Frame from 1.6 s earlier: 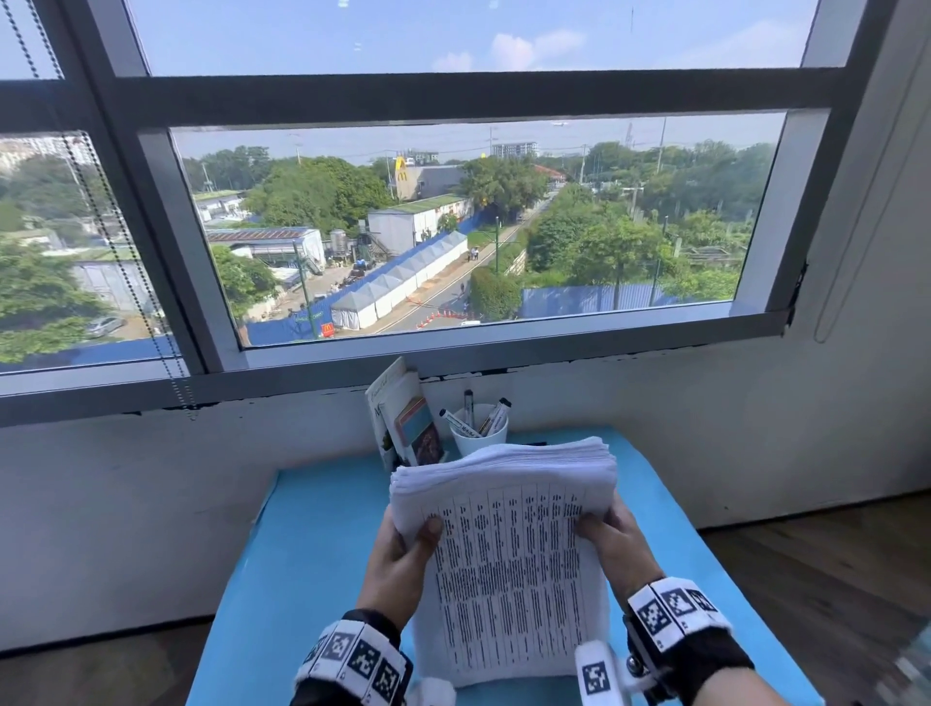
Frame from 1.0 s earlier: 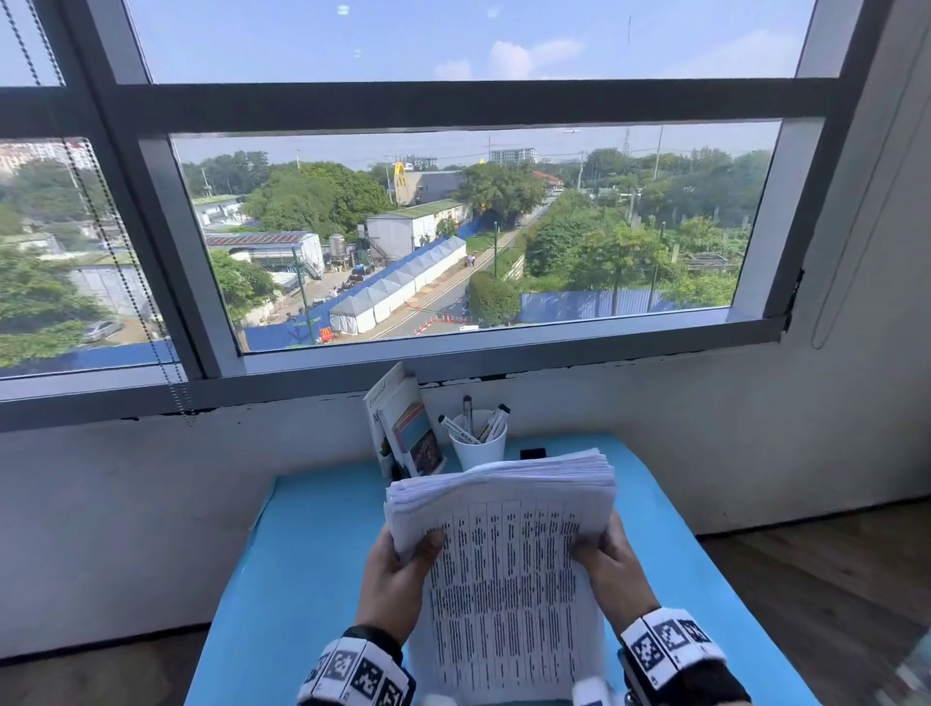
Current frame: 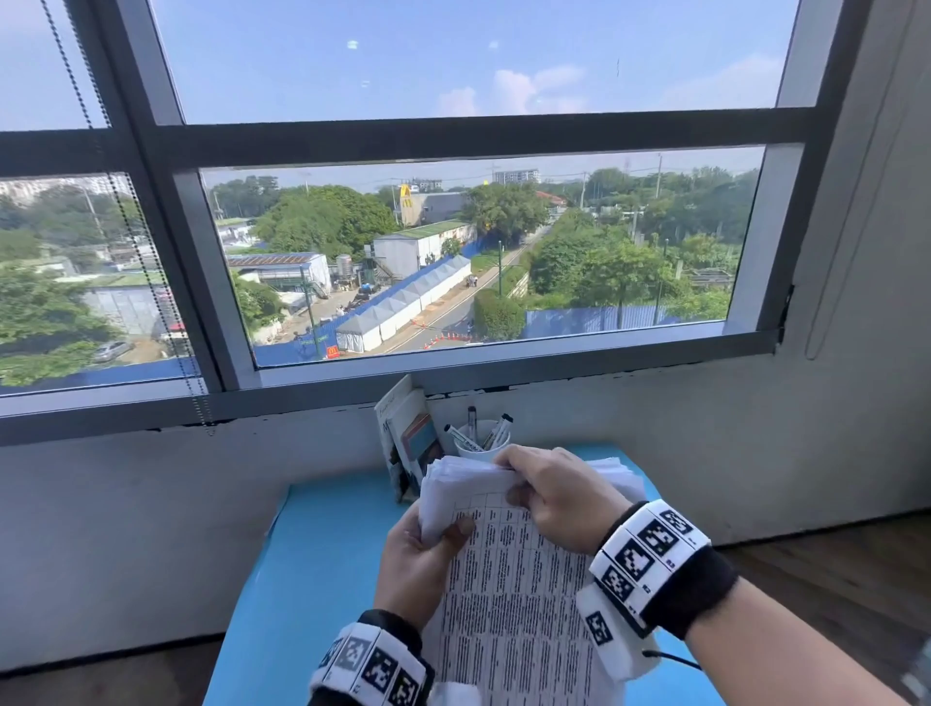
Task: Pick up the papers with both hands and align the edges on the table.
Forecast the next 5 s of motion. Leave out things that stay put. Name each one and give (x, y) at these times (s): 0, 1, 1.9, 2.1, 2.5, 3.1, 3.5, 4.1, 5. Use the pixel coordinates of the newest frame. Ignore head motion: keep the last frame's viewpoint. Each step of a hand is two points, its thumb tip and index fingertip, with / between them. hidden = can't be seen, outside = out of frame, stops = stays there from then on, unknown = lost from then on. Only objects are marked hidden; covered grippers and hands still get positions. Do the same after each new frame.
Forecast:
stack of printed papers: (521, 590) (498, 571) (528, 531) (500, 549) (505, 561) (512, 578) (512, 599) (515, 579) (525, 578)
left hand: (480, 519)/(465, 507) (453, 538)/(434, 518) (417, 573)/(403, 516) (424, 578)/(405, 535) unknown
right hand: (508, 485)/(487, 470) (551, 543)/(549, 504) (594, 561)/(585, 528) (575, 574)/(569, 544) unknown

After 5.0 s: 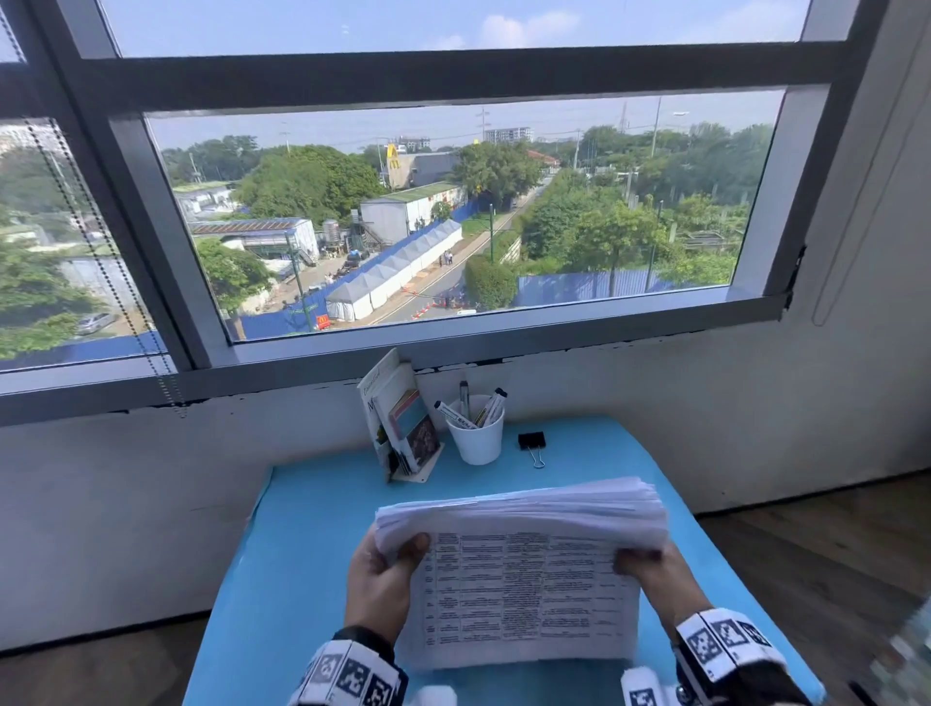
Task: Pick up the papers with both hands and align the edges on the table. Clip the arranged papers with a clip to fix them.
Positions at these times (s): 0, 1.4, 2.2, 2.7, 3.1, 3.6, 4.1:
stack of printed papers: (522, 572) (515, 599) (485, 609) (491, 635) (487, 644) (502, 619) (498, 628)
black binder clip: (531, 443) (531, 443) (531, 443) (534, 445) (453, 488) (446, 519) (448, 520)
left hand: (421, 543)/(427, 536) (444, 521)/(420, 503) (434, 555)/(422, 561) (434, 563)/(422, 563) stops
right hand: (610, 559)/(603, 519) (562, 554)/(558, 516) (528, 546)/(529, 545) (545, 470)/(551, 474) (461, 520)/(465, 518) (437, 559)/(437, 552) (435, 556)/(437, 550)

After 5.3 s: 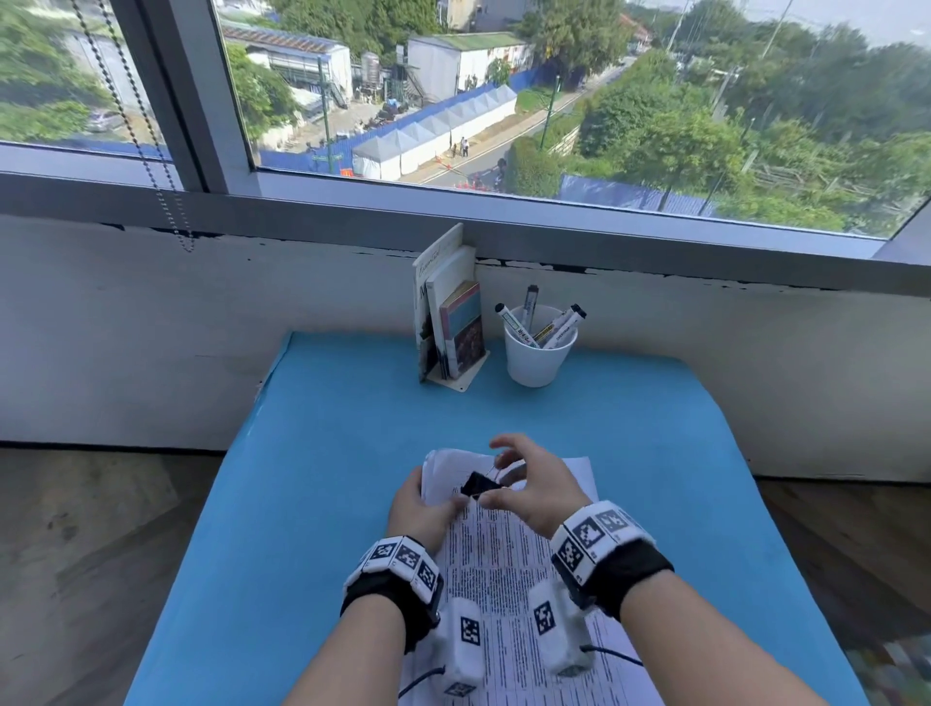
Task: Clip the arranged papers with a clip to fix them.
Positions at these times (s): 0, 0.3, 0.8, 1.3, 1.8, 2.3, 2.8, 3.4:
stack of printed papers: (516, 585) (525, 588) (524, 591) (523, 584) (519, 587) (518, 583) (514, 572) (649, 473)
black binder clip: (482, 485) (502, 454) (490, 467) (484, 464) (485, 466) (479, 458) (470, 453) (632, 369)
left hand: (468, 494)/(454, 475) (458, 502)/(450, 490) (461, 504)/(454, 491) (463, 494)/(445, 480) (465, 496)/(446, 481) (472, 500)/(457, 483) (458, 488)/(445, 486) (576, 487)/(568, 485)
right hand: (478, 502)/(483, 454) (497, 471)/(509, 435) (497, 475)/(494, 437) (496, 449)/(487, 444) (477, 457)/(477, 443) (465, 482)/(467, 450) (596, 597)/(590, 566) (712, 507)/(708, 496)

